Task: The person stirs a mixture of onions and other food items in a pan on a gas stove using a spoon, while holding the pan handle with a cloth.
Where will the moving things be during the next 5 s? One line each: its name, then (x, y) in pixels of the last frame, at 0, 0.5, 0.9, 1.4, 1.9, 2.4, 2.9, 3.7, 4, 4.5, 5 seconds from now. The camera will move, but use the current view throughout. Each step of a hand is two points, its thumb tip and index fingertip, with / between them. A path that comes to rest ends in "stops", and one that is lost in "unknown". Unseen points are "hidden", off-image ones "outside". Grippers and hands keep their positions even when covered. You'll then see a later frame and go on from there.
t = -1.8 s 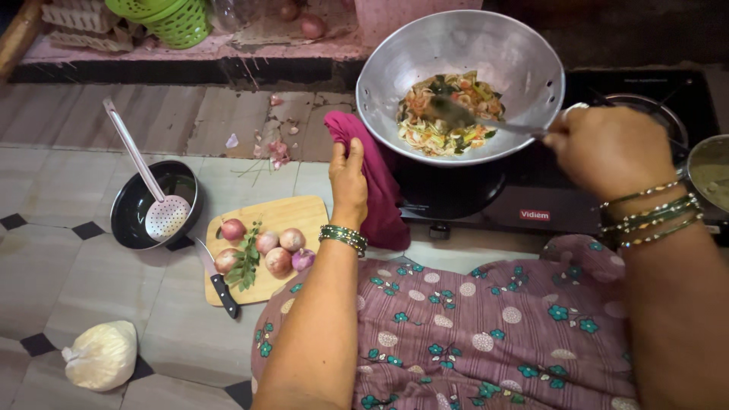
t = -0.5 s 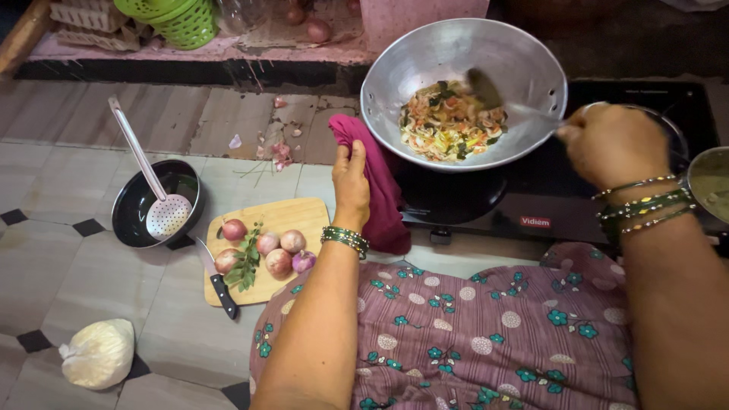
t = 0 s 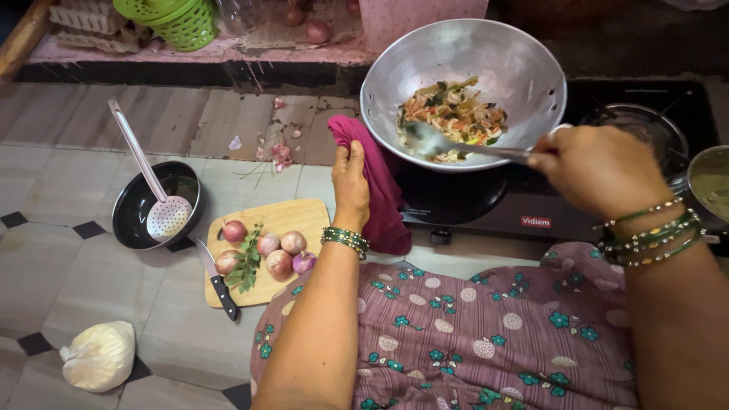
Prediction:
long steel serving spoon: (473, 149) (540, 91) (473, 124) (540, 109) (495, 130) (521, 128) (497, 116) (528, 98) (505, 99) (508, 148) (533, 122)
right hand: (528, 161)/(540, 157) (586, 114)/(600, 110) (529, 132)/(536, 128) (597, 137)/(610, 132) (559, 144)/(573, 137) (569, 147)/(584, 140) (543, 128)/(552, 122) (578, 128)/(590, 123) (551, 117)/(558, 110) (577, 158)/(576, 151) (609, 135)/(606, 127)

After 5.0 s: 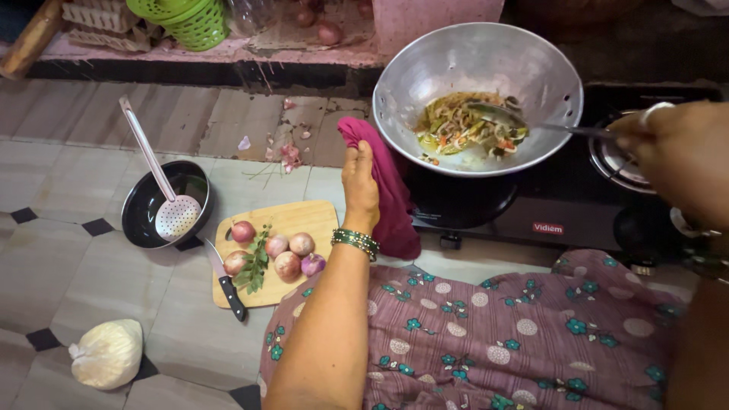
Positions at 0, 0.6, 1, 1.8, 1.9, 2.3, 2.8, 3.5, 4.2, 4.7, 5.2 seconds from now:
long steel serving spoon: (544, 126) (526, 115) (548, 137) (491, 133) (492, 148) (561, 112) (480, 108) (574, 146) (579, 106) (583, 87) (583, 106)
left hand: (362, 143)/(375, 140) (363, 145)/(379, 145) (364, 146)/(378, 142) (368, 142)/(381, 145) (368, 141)/(380, 147) (367, 145)/(381, 150) (367, 148)/(374, 137) (370, 141)/(383, 151) (371, 142)/(382, 154) (371, 140)/(386, 144) (370, 138)/(384, 150)
right hand: (622, 140)/(618, 132) (590, 116)/(595, 119) (611, 147)/(611, 137) (562, 140)/(551, 122) (592, 166)/(585, 161) (624, 132)/(618, 126) (539, 113)/(532, 105) (624, 141)/(615, 135) (646, 94)/(646, 95) (660, 85)/(664, 92) (652, 105)/(650, 110)

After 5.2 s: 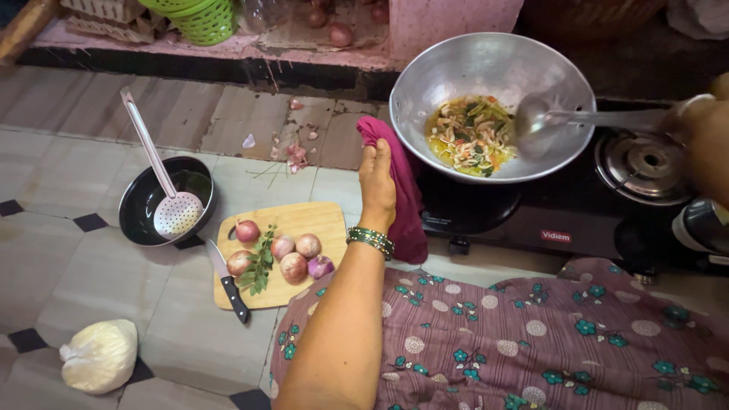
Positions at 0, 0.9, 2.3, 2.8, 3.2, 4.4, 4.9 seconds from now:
long steel serving spoon: (587, 117) (547, 149) (545, 140) (534, 148) (546, 132) (535, 139) (552, 113)
left hand: (381, 139)/(392, 152) (379, 140)/(392, 151) (372, 148)/(378, 138) (375, 148)/(385, 142) (373, 149)/(379, 139) (373, 148)/(371, 145) (373, 151)/(370, 145)
right hand: (652, 118)/(649, 123) (634, 142)/(612, 144) (618, 140)/(611, 136) (608, 150)/(600, 147) (616, 151)/(610, 145) (601, 154)/(595, 149) (629, 137)/(623, 128)

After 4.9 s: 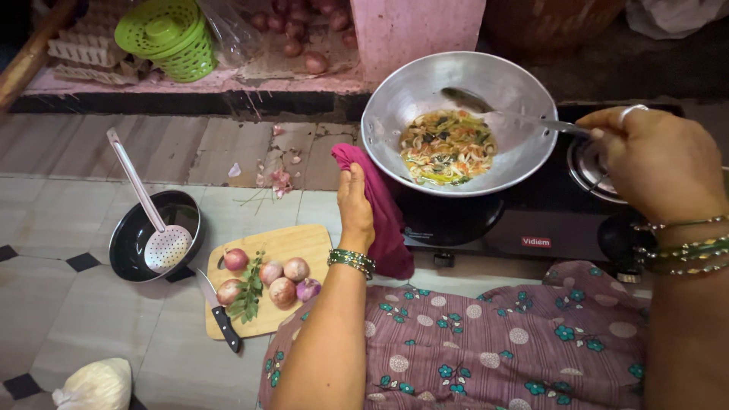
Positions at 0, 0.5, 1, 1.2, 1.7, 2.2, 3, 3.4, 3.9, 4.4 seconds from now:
long steel serving spoon: (521, 117) (512, 125) (527, 119) (529, 125) (485, 126) (464, 134) (469, 148) (480, 151) (458, 147) (462, 138)
right hand: (596, 136)/(591, 127) (574, 141)/(569, 137) (592, 138)/(587, 133) (589, 138)/(582, 130) (541, 141)/(527, 135) (521, 155)/(509, 148) (531, 169)/(520, 159) (537, 170)/(527, 160) (516, 167)/(504, 158) (519, 161)/(506, 151)

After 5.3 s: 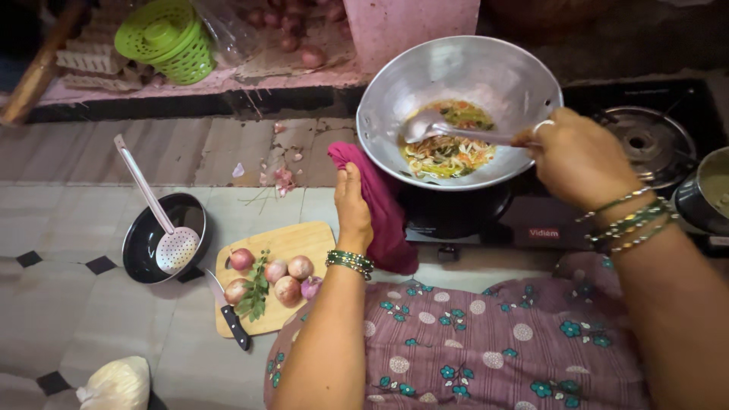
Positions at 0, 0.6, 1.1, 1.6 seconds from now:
long steel serving spoon: (470, 133) (489, 146) (496, 147) (508, 153)
right hand: (529, 150)/(515, 141) (560, 160)/(543, 133) (570, 161)/(552, 133) (591, 163)/(570, 138)

